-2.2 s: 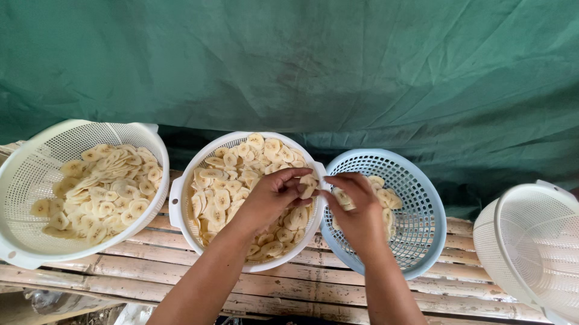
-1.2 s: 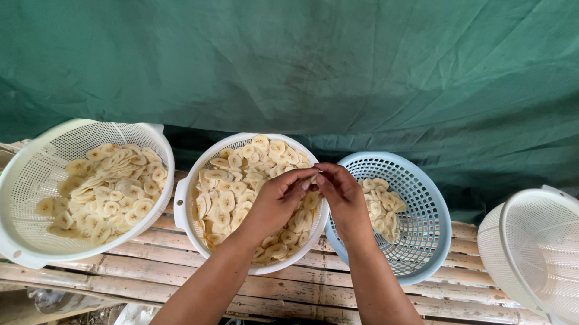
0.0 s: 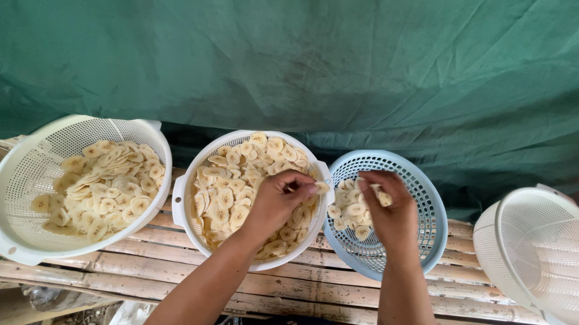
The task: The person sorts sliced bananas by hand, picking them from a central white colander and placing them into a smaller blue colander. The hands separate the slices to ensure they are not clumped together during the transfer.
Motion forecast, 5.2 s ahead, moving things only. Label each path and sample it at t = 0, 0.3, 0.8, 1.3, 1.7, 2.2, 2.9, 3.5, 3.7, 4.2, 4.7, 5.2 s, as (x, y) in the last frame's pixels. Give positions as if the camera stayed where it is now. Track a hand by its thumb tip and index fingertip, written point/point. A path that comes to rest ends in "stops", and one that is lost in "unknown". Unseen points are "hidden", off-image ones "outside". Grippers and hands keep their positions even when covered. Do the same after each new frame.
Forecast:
handful of banana slices: hidden hidden hidden hidden hidden (245, 177) (237, 149) (294, 186) (299, 190) (296, 194) (298, 194) (300, 191)
banana slice: hidden hidden hidden hidden hidden hidden hidden (314, 166) (313, 161) (310, 166) (321, 162) (328, 160)
left hand: (314, 190)/(317, 187) (304, 192)/(313, 182) (249, 171)/(235, 160) (257, 161)/(235, 155) (257, 163)/(240, 153) (253, 199)/(248, 166) (224, 124)/(245, 132) (286, 160)/(302, 158) (302, 171)/(305, 168) (298, 171)/(303, 169) (301, 175)/(305, 169) (302, 174)/(305, 169)
right hand: (360, 184)/(362, 173) (344, 192)/(341, 180) (401, 183)/(397, 176) (406, 182)/(402, 177) (408, 183)/(406, 178) (406, 183)/(403, 177) (360, 186)/(355, 178) (322, 164)/(321, 151) (319, 162)/(320, 149) (309, 177)/(312, 161) (333, 162)/(331, 154) (337, 163)/(338, 152)

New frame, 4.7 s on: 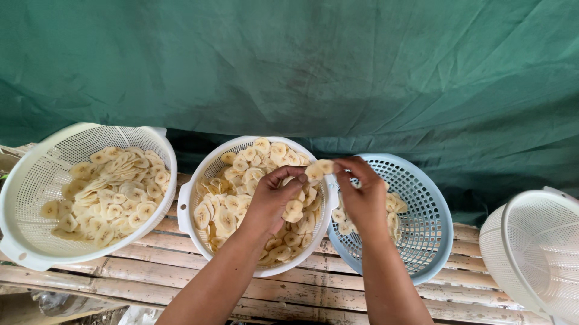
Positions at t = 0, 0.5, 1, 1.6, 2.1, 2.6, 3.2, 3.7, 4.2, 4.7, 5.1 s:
banana slice: hidden hidden hidden hidden hidden hidden hidden (315, 183) (344, 178) hidden hidden
left hand: (303, 180)/(308, 174) (304, 179)/(308, 174) (306, 181)/(304, 177) (301, 180)/(303, 176) (305, 182)/(307, 178) (299, 178)/(300, 174) (305, 184)/(309, 180) (308, 187)/(310, 183) (307, 185)/(315, 184) (285, 174)/(300, 168) (284, 192)/(297, 164)
right hand: (335, 167)/(333, 159) (339, 168)/(340, 157) (314, 182)/(313, 167) (377, 168)/(379, 161) (332, 183)/(329, 169) (378, 170)/(378, 162) (320, 186)/(319, 175) (375, 172)/(381, 166) (348, 178)/(344, 172) (382, 195)/(379, 179) (298, 208)/(301, 189)

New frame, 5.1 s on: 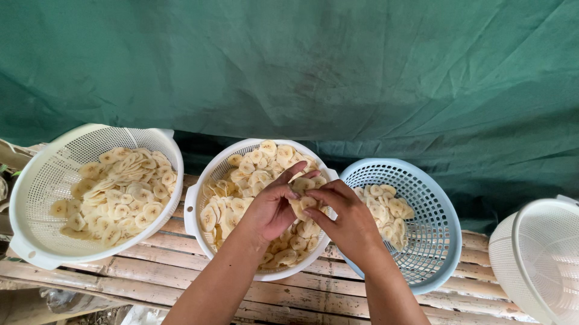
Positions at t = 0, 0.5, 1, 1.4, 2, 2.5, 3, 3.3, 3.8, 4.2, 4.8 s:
handful of banana slices: (306, 193) (302, 191) (303, 187) (305, 191) (308, 201) (307, 203) (308, 207) stops
left hand: (292, 195)/(305, 166) (300, 195)/(300, 156) (300, 190)/(301, 154) (303, 187)/(304, 155) (315, 200)/(320, 164) (312, 182)/(319, 177) (301, 189)/(320, 173) (307, 186)/(320, 169) (310, 189)/(322, 170) (310, 193)/(324, 168) (314, 195)/(320, 172)
right hand: (306, 211)/(309, 192) (361, 193)/(371, 177) (320, 209)/(312, 195) (370, 184)/(369, 178) (347, 187)/(348, 177) (341, 197)/(340, 180) (316, 211)/(316, 193) (315, 208)/(319, 193) (320, 207)/(322, 189) (327, 205)/(324, 189) (326, 198)/(325, 188)

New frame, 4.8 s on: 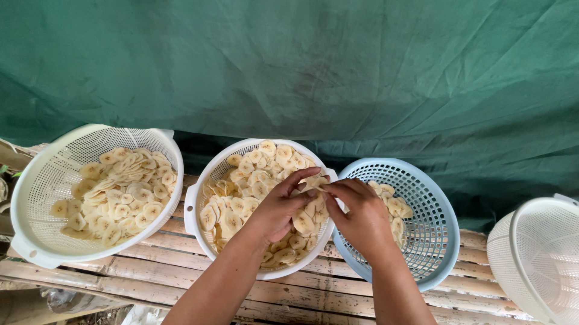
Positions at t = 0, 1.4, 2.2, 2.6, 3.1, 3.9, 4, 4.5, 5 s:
left hand: (314, 195)/(320, 172) (312, 193)/(320, 178) (312, 189)/(316, 185) (312, 188)/(316, 184) (310, 184)/(307, 180) (315, 189)/(314, 190) (317, 191)/(317, 193) (318, 201)/(326, 192) (321, 197)/(325, 193)
right hand: (326, 197)/(325, 188) (353, 184)/(356, 173) (334, 193)/(326, 179) (334, 187)/(330, 176) (397, 179)/(401, 171) (346, 199)/(348, 180) (327, 204)/(327, 186) (332, 203)/(329, 184) (390, 182)/(391, 173)

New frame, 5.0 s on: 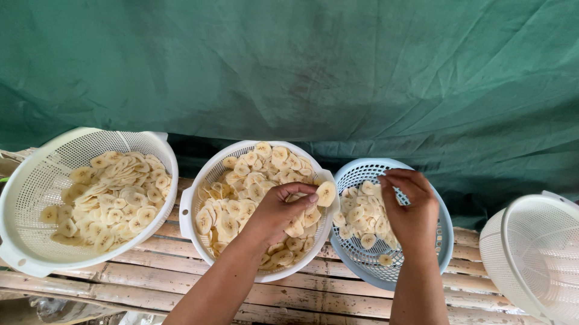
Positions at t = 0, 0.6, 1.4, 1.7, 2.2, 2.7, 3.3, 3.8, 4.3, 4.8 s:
handful of banana slices: (304, 215) (300, 206) (300, 191) (301, 188) (303, 189) (308, 195) (307, 187) (308, 195) stops
banana slice: (326, 193) (350, 191) hidden hidden hidden hidden hidden hidden hidden hidden
left hand: (315, 198)/(319, 193) (300, 183)/(312, 182) (291, 190)/(297, 161) (285, 204)/(294, 156) (294, 205)/(304, 155) (292, 203)/(305, 160) (294, 198)/(301, 158) (302, 185)/(308, 168) (302, 184)/(305, 180) (301, 183)/(300, 178)
right hand: (382, 182)/(383, 172) (351, 183)/(350, 170) (327, 194)/(322, 192) (367, 184)/(371, 174) (305, 200)/(312, 183) (317, 192)/(323, 189) (305, 206)/(317, 180) (314, 194)/(319, 183) (327, 192)/(320, 188) (407, 178)/(412, 173)

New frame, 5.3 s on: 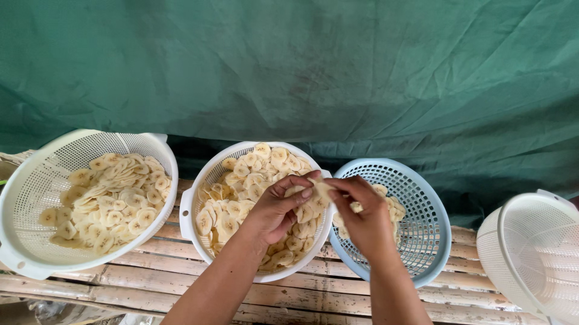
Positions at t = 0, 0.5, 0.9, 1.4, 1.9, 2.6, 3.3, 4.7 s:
handful of banana slices: (308, 200) (305, 191) (301, 193) (301, 195) (304, 194) (304, 193) (305, 197) (296, 187)
left hand: (310, 191)/(309, 185) (296, 195)/(296, 159) (299, 200)/(305, 160) (300, 200)/(304, 163) (302, 193)/(301, 164) (300, 191)/(302, 162) (306, 190)/(307, 165) (286, 187)/(289, 163)
right hand: (329, 194)/(326, 179) (343, 195)/(345, 180) (313, 194)/(312, 183) (316, 192)/(315, 184) (374, 179)/(371, 168) (333, 196)/(330, 186) (359, 182)/(362, 174) (330, 205)/(335, 190)

